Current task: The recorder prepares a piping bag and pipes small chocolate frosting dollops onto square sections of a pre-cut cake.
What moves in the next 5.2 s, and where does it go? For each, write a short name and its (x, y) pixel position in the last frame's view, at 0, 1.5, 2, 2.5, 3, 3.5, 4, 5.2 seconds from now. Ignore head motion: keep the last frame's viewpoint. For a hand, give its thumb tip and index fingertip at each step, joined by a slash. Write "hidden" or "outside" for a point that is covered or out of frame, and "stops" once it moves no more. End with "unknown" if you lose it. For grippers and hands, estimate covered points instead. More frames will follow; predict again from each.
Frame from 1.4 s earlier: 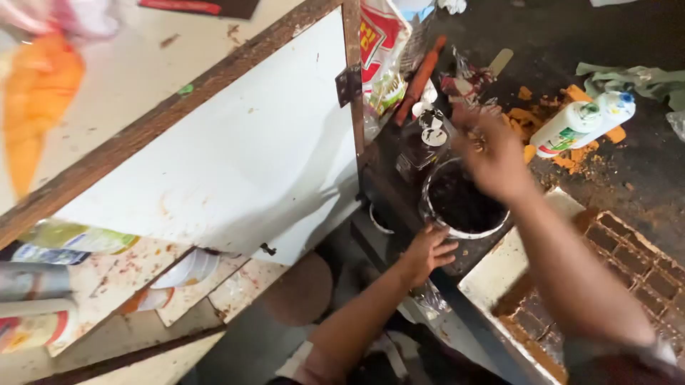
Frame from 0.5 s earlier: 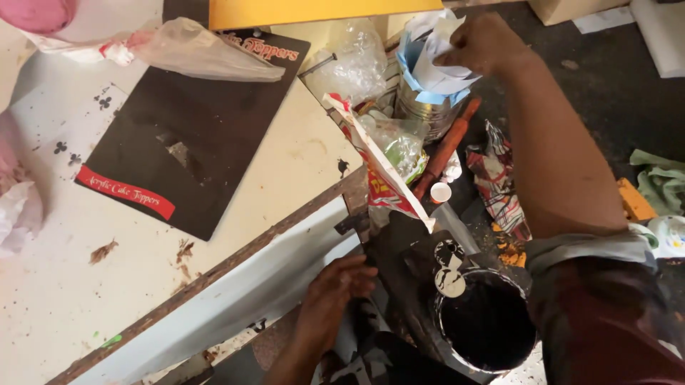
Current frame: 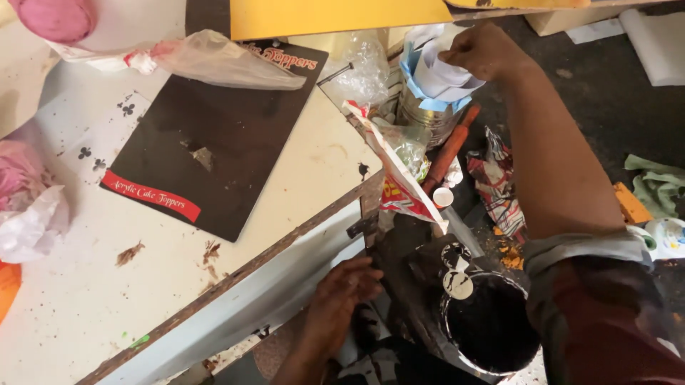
white paper piping cone: (443, 71) outside outside outside outside outside outside outside
left hand: (355, 277)/(367, 263) outside outside outside outside outside outside outside
right hand: (445, 63)/(458, 62) outside outside outside outside outside outside outside

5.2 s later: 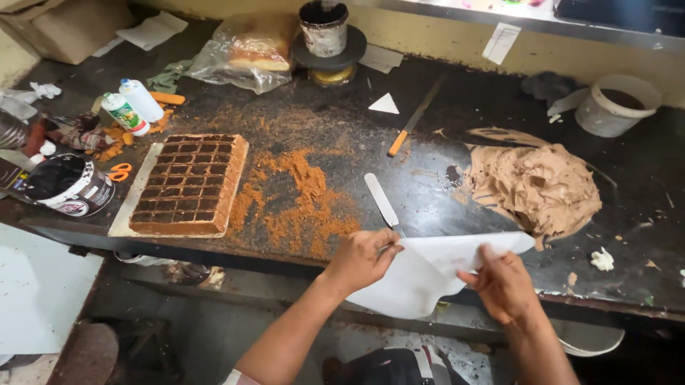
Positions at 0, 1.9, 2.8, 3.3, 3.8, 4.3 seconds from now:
white paper piping cone: (428, 269) (387, 218) (436, 205) (401, 235) (350, 221) (351, 217)
small metal piping nozzle: (502, 261) (502, 261) (502, 261) (502, 261) (502, 261) (491, 220)
left hand: (397, 248)/(395, 243) (300, 193)/(326, 178) (436, 224)/(425, 186) (384, 177)/(373, 176) (310, 190)/(308, 191) (311, 195)/(312, 200)

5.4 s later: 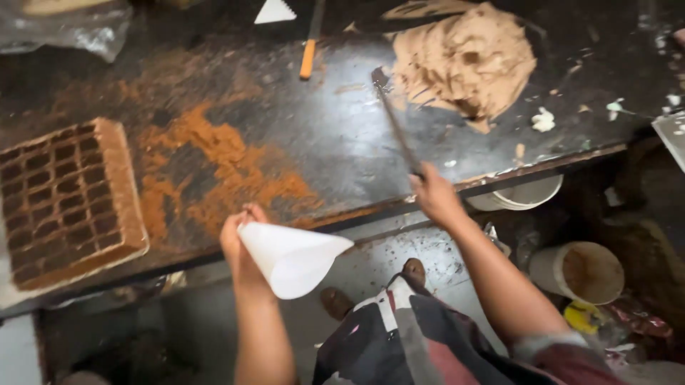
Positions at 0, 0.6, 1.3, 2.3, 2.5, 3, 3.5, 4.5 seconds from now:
white paper piping cone: (291, 257) (321, 251) (318, 255) (313, 254) (313, 260) (314, 257) (311, 258) (326, 257)
black-handled palette knife: (401, 137) (467, 133) (501, 151) (462, 160) (497, 162) (424, 196) (510, 161) (500, 169)
scoop of chocolate frosting: hidden (453, 109) (447, 127) (434, 134) (437, 140) (397, 170) (432, 150) (432, 150)
left hand: (241, 211)/(250, 219) (273, 209)/(274, 208) (272, 207)/(273, 203) (270, 215)/(270, 214) (270, 220)/(271, 213) (270, 215)/(270, 220) (271, 222)/(271, 217) (284, 220)/(284, 216)
right hand: (415, 178)/(418, 166) (468, 153)/(475, 157) (525, 173)/(523, 159) (494, 185)/(486, 168) (502, 196)/(504, 200) (443, 211)/(443, 217) (523, 201)/(527, 192) (517, 214)/(523, 226)

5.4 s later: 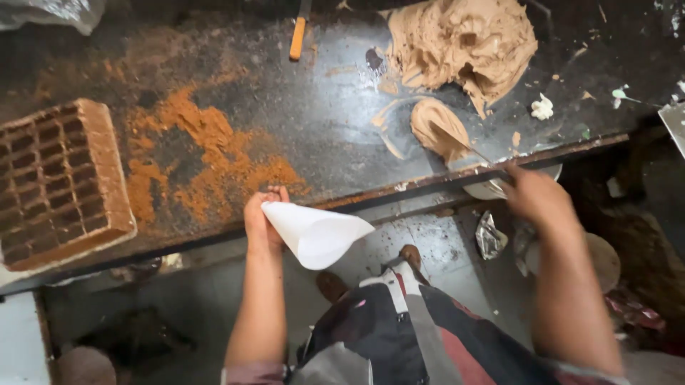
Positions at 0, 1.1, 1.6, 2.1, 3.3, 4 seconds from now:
white paper piping cone: (316, 232) (309, 240) (280, 216) (268, 200) (372, 136) (372, 132)
black-handled palette knife: (471, 151) (487, 165) (406, 193) (390, 220) (417, 188) (440, 141)
scoop of chocolate frosting: (439, 128) (436, 130) (379, 166) (348, 204) (399, 150) (374, 129)
left hand: (270, 196)/(269, 195) (269, 206)/(269, 202) (225, 206)/(225, 211) (208, 198)/(209, 203) (391, 169)/(364, 135) (371, 156)/(373, 144)
right hand: (505, 188)/(506, 172) (479, 200)/(481, 212) (419, 210)/(426, 224) (428, 233)/(440, 245) (420, 198)/(432, 212) (464, 181)/(466, 155)

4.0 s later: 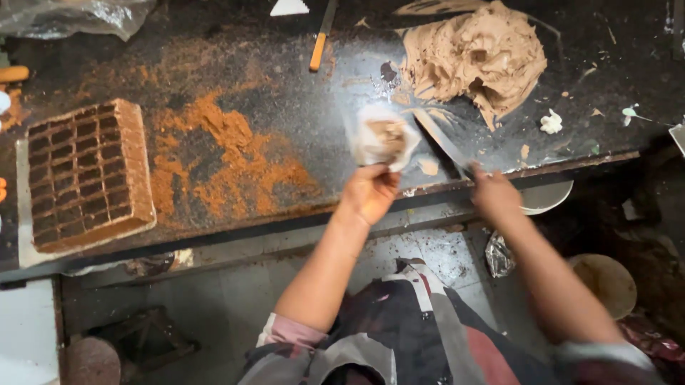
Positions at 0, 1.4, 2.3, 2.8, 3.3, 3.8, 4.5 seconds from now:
white paper piping cone: (383, 139) (358, 214) (363, 176) (370, 150) (374, 149) (386, 127) (351, 236)
black-handled palette knife: (449, 150) (436, 142) stops
left hand: (381, 162)/(384, 151) (380, 226)/(343, 204) (340, 129)/(330, 84) (348, 126)/(343, 92) (383, 135)/(359, 117) (364, 85)/(365, 56) (349, 214)/(366, 200)
right hand: (473, 192)/(475, 166) (368, 210)/(369, 168) (379, 117)/(360, 124) (385, 97)/(362, 98) (387, 93)/(363, 77) (385, 88)/(368, 92) (351, 264)/(322, 244)

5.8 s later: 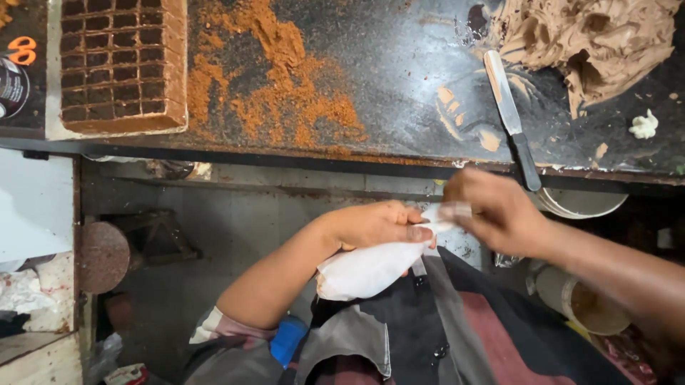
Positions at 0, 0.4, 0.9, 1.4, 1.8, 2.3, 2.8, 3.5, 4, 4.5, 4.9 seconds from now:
white paper piping cone: (377, 263) (355, 260) (391, 232) (507, 170) (544, 209) (604, 248) outside outside outside (671, 99) (465, 208)
torn white paper tip: (447, 214) (433, 231) (629, 104) (572, 147) (574, 299) hidden hidden hidden hidden hidden hidden
left hand: (427, 233)/(430, 249) (411, 228)/(415, 247) (440, 203)/(443, 214) (548, 137)/(545, 153) (588, 173)/(586, 191) (647, 204)/(643, 223) outside outside (684, 76)/outside (654, 130)/(639, 83) (472, 214)/(446, 178)
right hand: (448, 219)/(442, 212) (456, 232)/(447, 216) (596, 121)/(602, 125) (583, 164)/(584, 152) (588, 297)/(583, 288) outside outside outside outside (680, 81)/(676, 83) (457, 197)/(457, 201)

